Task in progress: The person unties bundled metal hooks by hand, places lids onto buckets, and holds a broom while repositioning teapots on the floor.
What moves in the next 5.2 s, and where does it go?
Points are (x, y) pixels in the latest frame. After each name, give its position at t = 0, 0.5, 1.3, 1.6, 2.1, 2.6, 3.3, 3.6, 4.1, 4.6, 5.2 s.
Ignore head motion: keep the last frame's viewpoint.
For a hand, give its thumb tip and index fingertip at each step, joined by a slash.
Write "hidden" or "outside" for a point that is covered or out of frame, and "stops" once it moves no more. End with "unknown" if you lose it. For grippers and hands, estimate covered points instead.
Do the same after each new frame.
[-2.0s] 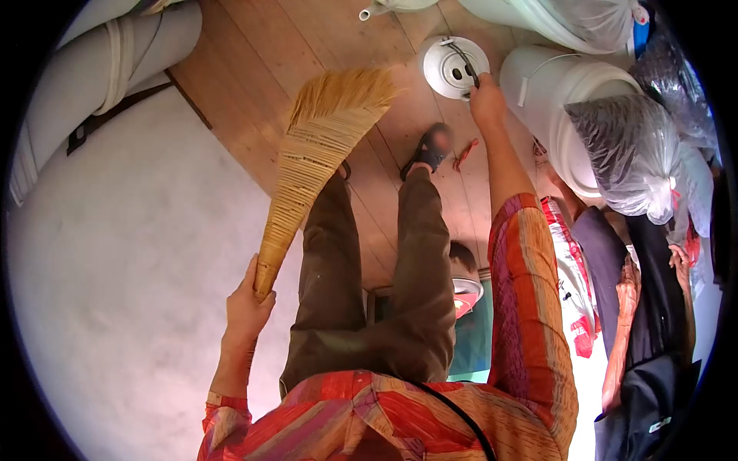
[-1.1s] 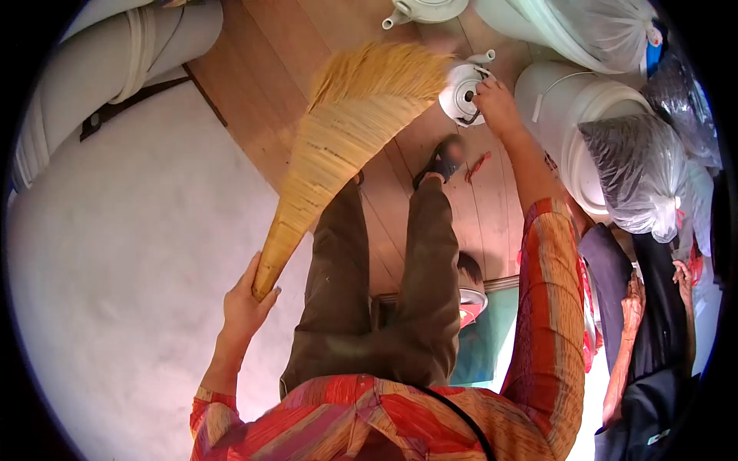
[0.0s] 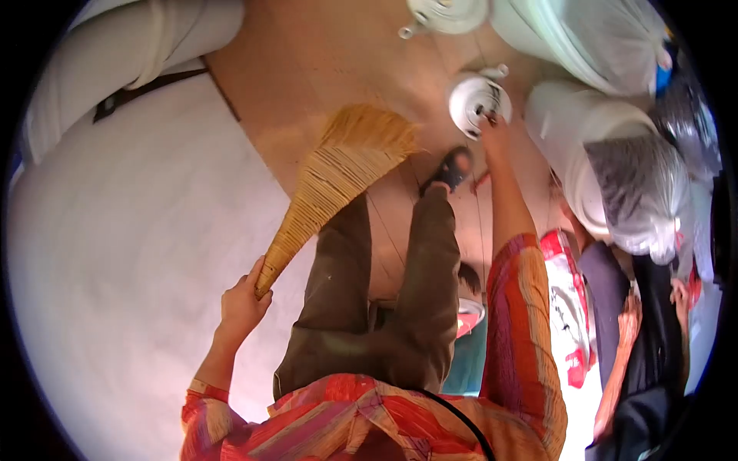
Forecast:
straw broom: (332, 179) (337, 182) (267, 228) (284, 228) (279, 222) (272, 220) (253, 200) (290, 94) (334, 12) (332, 44) (259, 119)
white teapot with dark wire handle: (479, 105) (468, 107) (258, 99) (222, 83) (212, 83) (204, 78) stops
left hand: (268, 291)/(260, 254) (293, 299)/(283, 264) (275, 312)/(274, 296) (289, 316)/(289, 303) (280, 309)/(283, 297) (274, 303)/(277, 291) (256, 300)/(251, 280) (261, 256)/(245, 221) (243, 174)/(228, 125) (240, 227)/(221, 171) (235, 270)/(218, 236)
right hand: (483, 119)/(484, 115) (472, 115)/(471, 118) (238, 100)/(242, 104) (203, 83)/(205, 85) (189, 82)/(190, 84) (184, 83)/(188, 85) (316, 64)/(323, 58) (450, 42)/(458, 39) (458, 10)/(486, 2) (438, 58)/(438, 60) (406, 22)/(409, 22)

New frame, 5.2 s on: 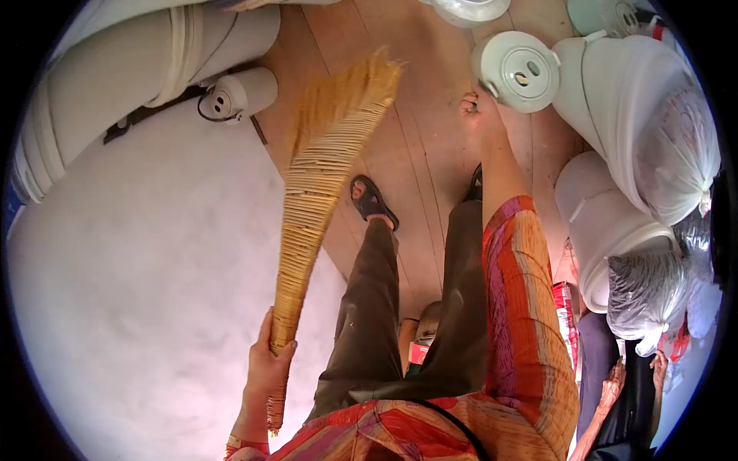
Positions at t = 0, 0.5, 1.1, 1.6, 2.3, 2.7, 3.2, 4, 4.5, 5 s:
straw broom: (314, 190) (308, 214) (323, 221) (311, 235) (305, 226) (310, 223) (322, 194) (282, 173) (289, 244) (343, 240)
white teapot without handle: (515, 71) (474, 98) (439, 112) (433, 114) (433, 114) (433, 114) (435, 115) (462, 122) (454, 127) (444, 129)
white teapot lid with two holes: (526, 73) (526, 73) (526, 73) (466, 113) (484, 162) (451, 121) (450, 120) (455, 122) (452, 123) (450, 127)
left hand: (292, 345)/(271, 310) (293, 351)/(274, 321) (306, 349)/(291, 321) (307, 346)/(298, 322) (299, 336)/(289, 312) (303, 337)/(295, 312) (295, 332)/(277, 302) (182, 340)/(172, 288) (255, 375)/(239, 345) (312, 375)/(294, 347)
right hand: (470, 89)/(474, 90) (470, 147)/(469, 151) (465, 142)/(478, 144) (453, 118)/(462, 125) (475, 163)/(485, 173) (442, 123)/(459, 130) (445, 121)/(461, 126) (447, 125)/(455, 124) (476, 149)/(482, 146) (456, 130)/(466, 130)

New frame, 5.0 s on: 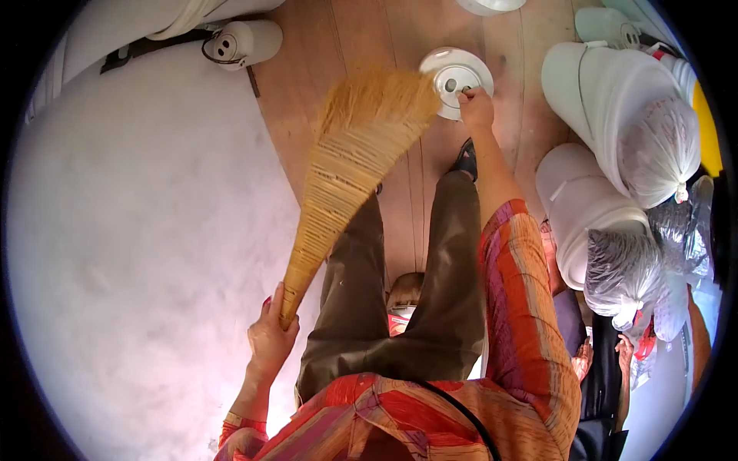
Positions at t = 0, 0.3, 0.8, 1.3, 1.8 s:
straw broom: (344, 173) (335, 204) (334, 241) (364, 247) (548, 163)
white teapot without handle: (457, 83) (446, 85) (430, 95) stops
white teapot lid with two holes: (458, 86) (452, 88) (444, 96) stops
left hand: (294, 319)/(278, 284) (293, 331)/(278, 298) (293, 345)/(282, 313) (325, 347)/(357, 334) (382, 283)/(386, 258)
right hand: (459, 94)/(468, 96) (469, 102)/(473, 98) (454, 204)/(452, 203) (368, 287)/(349, 275) (538, 269)/(554, 242)

